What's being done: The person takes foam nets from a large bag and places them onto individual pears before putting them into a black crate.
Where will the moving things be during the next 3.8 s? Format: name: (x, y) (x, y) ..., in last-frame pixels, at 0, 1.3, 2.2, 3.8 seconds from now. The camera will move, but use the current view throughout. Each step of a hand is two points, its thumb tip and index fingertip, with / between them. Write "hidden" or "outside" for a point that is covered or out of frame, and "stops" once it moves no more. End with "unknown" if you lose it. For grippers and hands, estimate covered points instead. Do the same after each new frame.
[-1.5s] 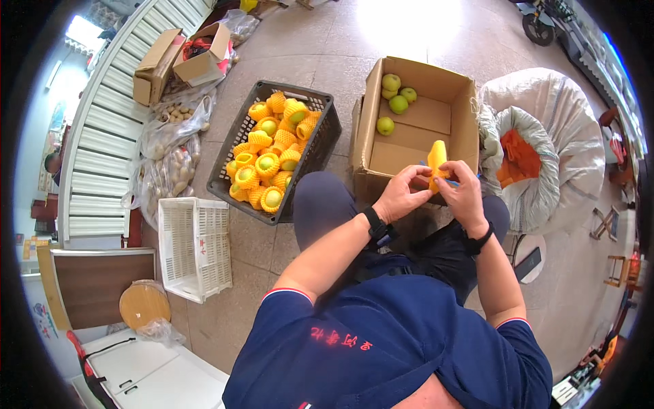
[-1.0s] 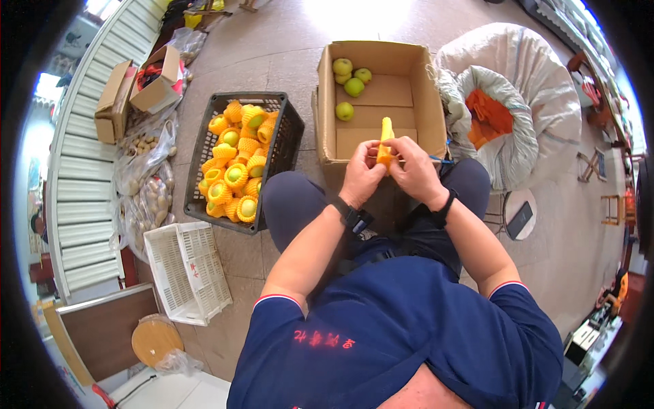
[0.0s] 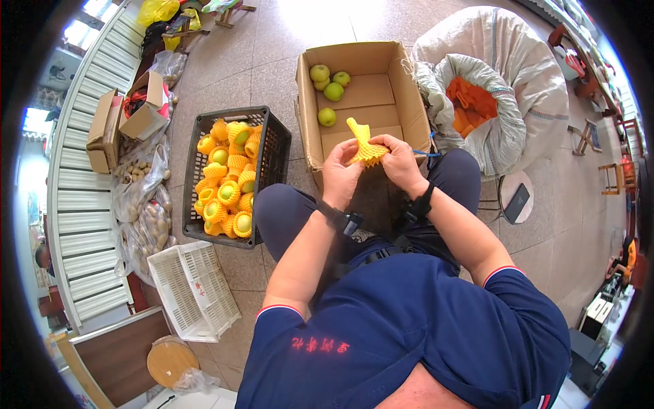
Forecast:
yellow foam net: (365, 146) (358, 151) (352, 147) (363, 152)
left hand: (363, 153)/(358, 140) (333, 139)/(348, 133) (343, 152)/(339, 136) (358, 153)/(351, 138)
right hand: (382, 151)/(371, 140) (373, 153)/(363, 139) (361, 157)/(357, 142) (368, 159)/(372, 134)

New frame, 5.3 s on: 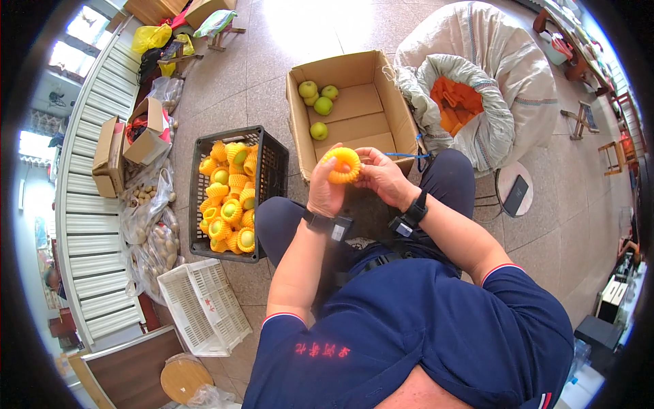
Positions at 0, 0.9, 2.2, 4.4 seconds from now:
green pear: (319, 131) (319, 131) (327, 135) (355, 152)
right hand: (358, 161)/(353, 151) (357, 152)/(357, 148) (337, 137)/(327, 123) (358, 161)/(355, 135)

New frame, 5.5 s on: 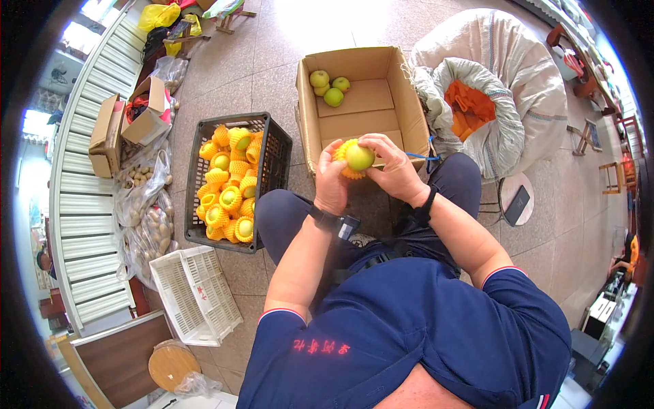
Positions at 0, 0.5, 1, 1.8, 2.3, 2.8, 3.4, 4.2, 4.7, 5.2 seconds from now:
yellow foam net: (348, 161) (352, 154) (353, 161) (360, 164) (362, 164) (364, 162) (377, 166) (391, 166) (377, 169) (378, 168)
green pear: (360, 156) (359, 154) (358, 162) (364, 168) (367, 170) (365, 164) (384, 173) (395, 173) (377, 170) (380, 168)
left hand: (347, 157)/(341, 137) (356, 153)/(344, 131) (355, 163)/(346, 138) (360, 170)/(354, 143) (363, 171)/(358, 146) (356, 163)/(353, 143) (373, 169)/(371, 149) (390, 168)/(394, 159) (376, 168)/(381, 154) (384, 173)/(371, 148)
right hand: (369, 165)/(363, 141) (377, 158)/(373, 135) (373, 155)/(371, 153) (376, 151)/(373, 150) (382, 155)/(381, 152) (366, 170)/(374, 145) (382, 182)/(393, 156) (394, 182)/(407, 154) (396, 175)/(397, 177) (396, 172)/(395, 169)

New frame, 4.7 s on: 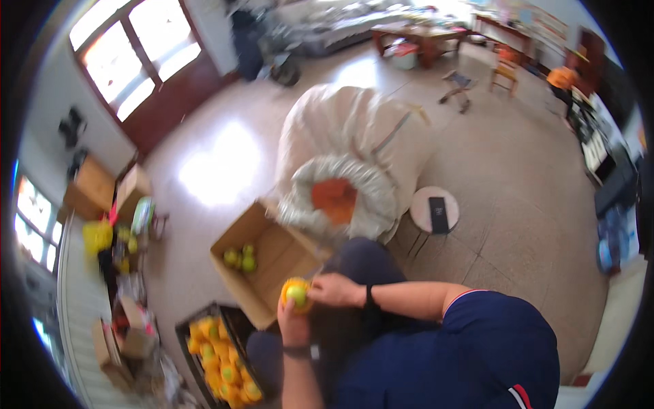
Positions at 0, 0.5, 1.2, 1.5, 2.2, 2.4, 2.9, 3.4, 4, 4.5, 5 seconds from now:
yellow foam net: (296, 294) (288, 300) (274, 310) (264, 315) (214, 369) (217, 386) (222, 402) (218, 395) hidden hidden hidden
green pear: (296, 296) (289, 299) (274, 308) (266, 313) (213, 367) (217, 385) (221, 401) (217, 395) hidden hidden hidden
left hand: (292, 296)/(293, 282) (299, 295)/(283, 283) (287, 298)/(272, 290) (281, 301)/(264, 294) (221, 360)/(211, 362) (221, 379)/(211, 383) (225, 397)/(212, 399) (217, 393)/(212, 400) (216, 311)/(214, 307) (230, 311)/(228, 307) (227, 313)/(226, 309)
right hand: (310, 290)/(317, 289) (311, 286)/(312, 284) (300, 294)/(299, 291) (293, 298)/(292, 296) (295, 295)/(293, 292) (300, 290)/(299, 287) (294, 308)/(294, 303) (295, 301)/(293, 295) (325, 225)/(323, 225) (331, 224)/(327, 224) (332, 224)/(330, 223)

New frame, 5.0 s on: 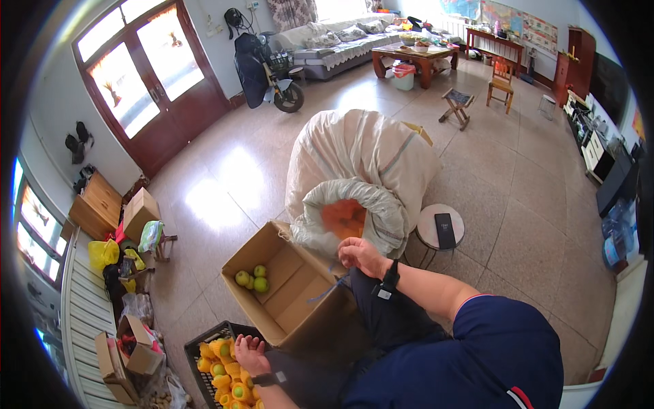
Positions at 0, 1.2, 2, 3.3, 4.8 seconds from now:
left hand: (241, 337)/(240, 333) (244, 337)/(248, 335) (229, 301)/(239, 299) (242, 305)/(247, 305) (273, 297)/(271, 294)
right hand: (342, 247)/(339, 246) (344, 247)/(342, 246) (321, 269)/(319, 268) (335, 210)/(332, 213) (293, 284)/(286, 276)

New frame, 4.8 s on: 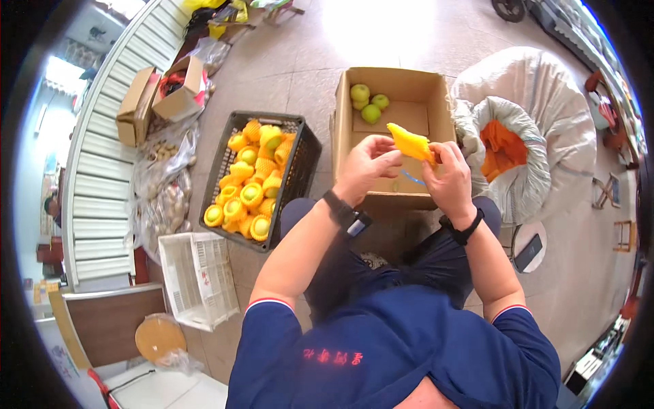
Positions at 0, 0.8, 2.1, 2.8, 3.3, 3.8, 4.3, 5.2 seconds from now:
yellow foam net: (412, 144) (398, 147) (392, 142) (387, 141) (390, 153) (394, 154) (373, 144) (340, 132)
left hand: (396, 148)/(393, 142) (397, 151)/(395, 143) (382, 146)/(383, 140) (371, 141)/(372, 134) (371, 142)/(377, 141) (376, 138)/(378, 136) (376, 135)/(370, 128) (335, 125)/(337, 122)
right hand: (428, 159)/(431, 146) (405, 158)/(408, 145) (404, 153)/(399, 140) (406, 157)/(400, 143) (406, 148)/(398, 142) (411, 141)/(402, 142) (398, 139)/(391, 141) (387, 114)/(381, 100)

